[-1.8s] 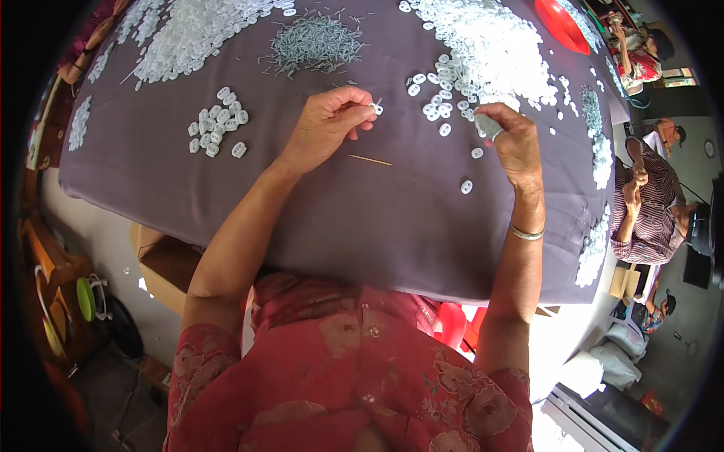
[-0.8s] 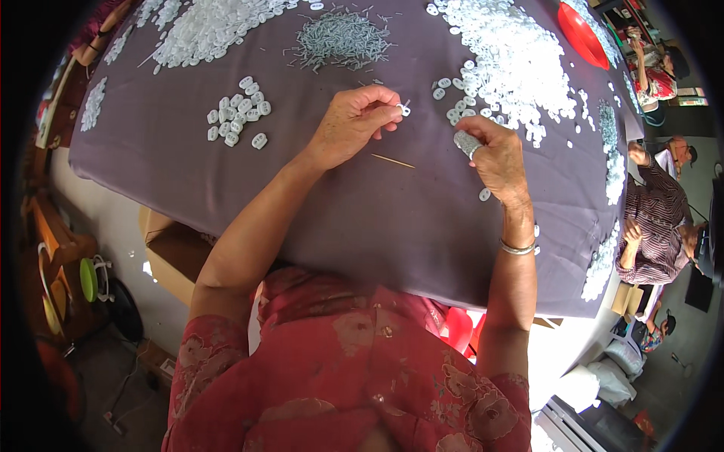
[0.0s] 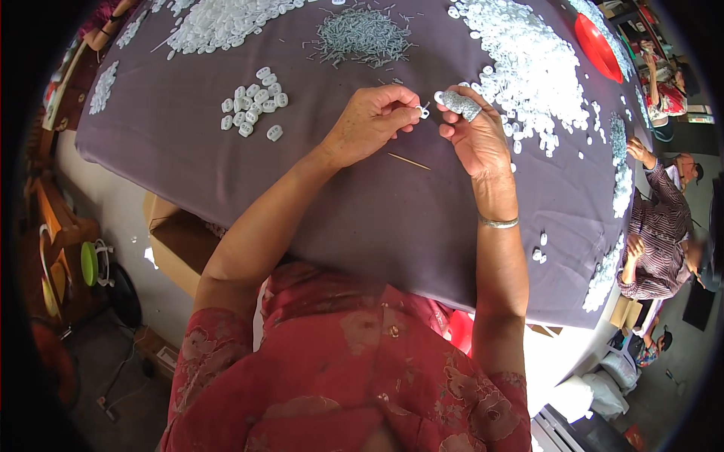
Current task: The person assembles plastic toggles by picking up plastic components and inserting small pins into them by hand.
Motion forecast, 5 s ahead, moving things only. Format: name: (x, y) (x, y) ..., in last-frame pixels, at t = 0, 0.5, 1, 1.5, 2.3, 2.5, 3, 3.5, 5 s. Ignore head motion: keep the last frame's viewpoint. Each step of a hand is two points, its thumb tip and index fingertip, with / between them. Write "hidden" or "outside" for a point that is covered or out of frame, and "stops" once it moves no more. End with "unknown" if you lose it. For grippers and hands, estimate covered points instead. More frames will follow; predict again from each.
white oval toggle shell: (440, 97) (435, 98) (433, 99) (430, 99) (429, 98) (430, 98) (427, 99) (423, 102) (422, 110)
right hand: (454, 95)/(447, 90) (446, 96)/(444, 92) (444, 100)/(442, 93) (442, 101)/(441, 93) (441, 102)/(439, 94) (441, 101)/(440, 93) (438, 102)/(436, 94) (431, 104)/(429, 96) (413, 120)/(421, 102)

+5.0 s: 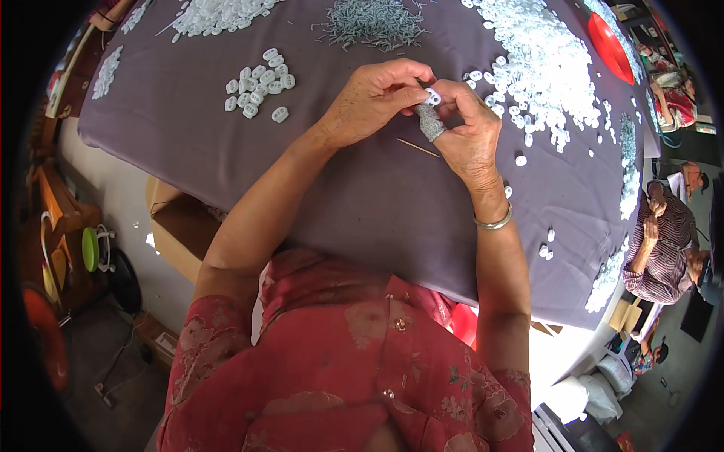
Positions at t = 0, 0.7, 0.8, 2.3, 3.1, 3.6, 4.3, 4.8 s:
white plastic toggle insert with pin: (430, 98) (431, 108) (430, 107) (418, 97) (331, 76) (311, 85) (285, 98) (285, 98)
white oval toggle shell: (432, 96) (433, 108) (432, 107) (420, 97) (332, 76) (312, 85) (285, 98) (285, 98)
left hand: (424, 93)/(434, 83) (424, 96)/(432, 82) (424, 96)/(432, 82) (410, 91)/(418, 76) (324, 72)/(328, 65) (336, 70)/(342, 60) (397, 96)/(399, 84) (400, 98)/(403, 88)
right hand: (422, 106)/(432, 88) (421, 110)/(433, 93) (420, 110)/(432, 93) (409, 112)/(431, 85) (461, 96)/(461, 86) (554, 150)/(549, 144) (538, 155)/(539, 142) (520, 132)/(516, 122)

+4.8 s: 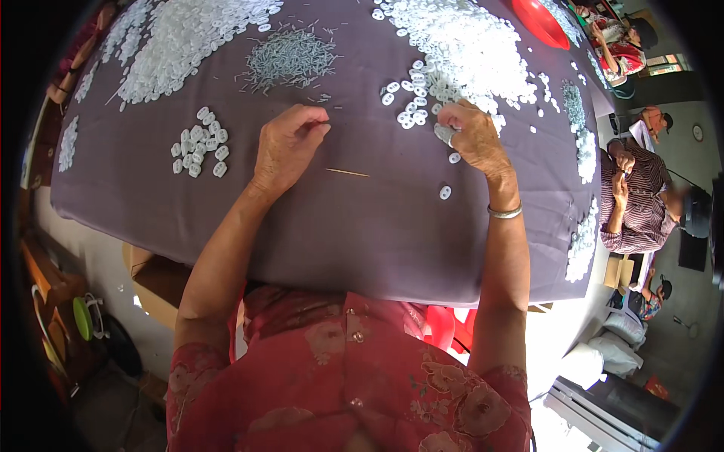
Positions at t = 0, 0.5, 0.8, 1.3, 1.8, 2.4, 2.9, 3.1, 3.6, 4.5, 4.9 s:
white plastic toggle insert: hidden (388, 121) (344, 120) (342, 131) (342, 129) (340, 127) (306, 98) (313, 103) (330, 113) (336, 122) (336, 122)
left hand: (324, 128)/(324, 118) (326, 122)/(328, 111) (329, 122)/(338, 105) (334, 132)/(340, 126) (334, 129)/(338, 124) (334, 127)/(339, 127) (304, 100)/(307, 98) (307, 101)/(312, 98) (326, 114)/(328, 103) (334, 123)/(333, 94) (335, 125)/(330, 93)
right hand: (452, 129)/(446, 120) (396, 126)/(393, 125) (352, 122)/(348, 116) (353, 125)/(347, 121) (353, 125)/(345, 124) (346, 127)/(343, 124) (368, 100)/(361, 94) (358, 97)/(349, 94) (351, 100)/(351, 97) (345, 110)/(337, 109) (344, 109)/(337, 111)

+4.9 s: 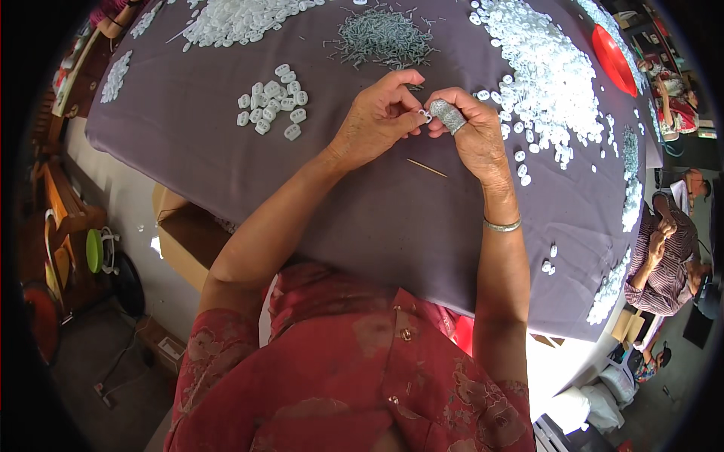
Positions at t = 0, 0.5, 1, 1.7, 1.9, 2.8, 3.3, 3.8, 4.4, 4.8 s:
white oval toggle shell: (514, 211) (514, 211) (514, 211) (514, 211) (514, 211) (486, 160) (455, 109) (447, 125) (434, 129) (429, 128)
left hand: (424, 118)/(425, 85) (425, 117)/(423, 80) (421, 116)/(413, 77) (415, 112)/(416, 95) (414, 112)/(417, 104) (422, 118)/(424, 110) (424, 115)/(427, 108) (420, 112)/(423, 106) stops
right hand: (436, 105)/(428, 105) (436, 107)/(428, 104) (430, 110)/(424, 104) (528, 115)/(522, 101) (543, 167)/(537, 160) (482, 165)/(486, 156) (461, 113)/(457, 100) (464, 133)/(454, 121) (447, 134)/(447, 127) (442, 132)/(438, 117)

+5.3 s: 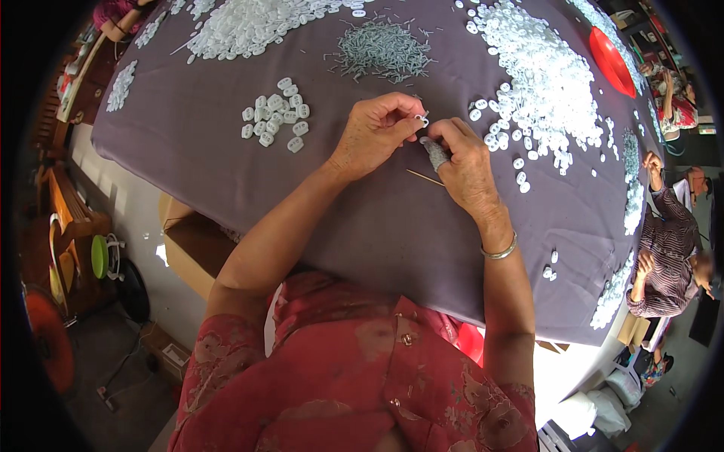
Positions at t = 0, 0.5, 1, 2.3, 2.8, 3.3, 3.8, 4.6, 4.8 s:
white plastic toggle insert: (423, 121) (431, 129) (431, 133) (428, 131) (431, 130) (434, 137) (431, 144) (418, 160) (412, 164)
white oval toggle shell: (425, 140) (443, 116) (440, 117) (430, 124) (433, 130) (435, 137) (433, 145) (419, 160) (413, 165)
left hand: (421, 123)/(424, 116) (429, 130)/(434, 119) (430, 134)/(434, 107) (428, 132)/(432, 108) (426, 133)/(431, 108) (424, 135)/(435, 113) (428, 136)/(435, 113) (417, 153)/(429, 131) (416, 158)/(430, 135)
right hand: (435, 143)/(436, 133) (450, 122)/(449, 110) (448, 121)/(445, 110) (438, 128)/(435, 118) (427, 142)/(433, 124) (429, 145)/(435, 127) (421, 149)/(433, 133) (409, 164)/(420, 154) (405, 166)/(417, 159)

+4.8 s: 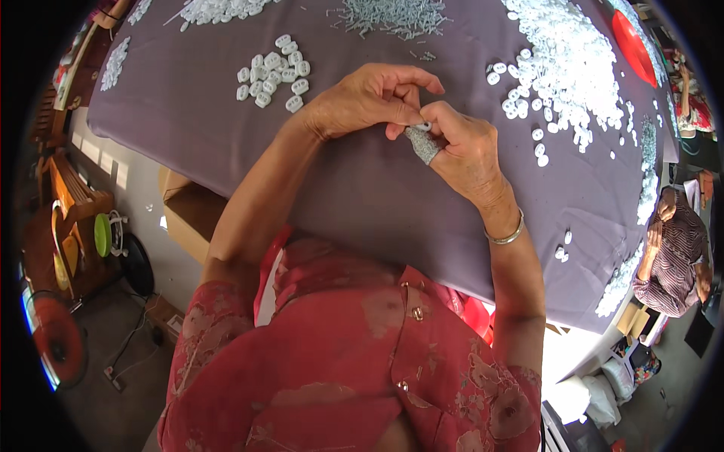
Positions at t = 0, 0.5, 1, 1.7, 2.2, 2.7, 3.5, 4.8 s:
white plastic toggle insert: (422, 127) (412, 135) (406, 139) (414, 133) (408, 139) (413, 132) (419, 119) (431, 119)
white oval toggle shell: (423, 127) (413, 135) (407, 139) (415, 133) (409, 139) (413, 132) (419, 119) (432, 119)
left hand: (427, 119)/(443, 96) (414, 128)/(436, 104) (410, 131)/(432, 104) (415, 130)/(432, 91) (414, 132)/(426, 86) (417, 96)/(429, 94) (409, 75)/(457, 108) (429, 105)/(429, 106)
right hand: (414, 129)/(428, 121) (408, 137)/(420, 132) (404, 137)/(415, 132) (417, 131)/(426, 129) (413, 136)/(426, 137) (413, 138)/(425, 131) (417, 132)/(422, 117) (421, 127)/(445, 120)

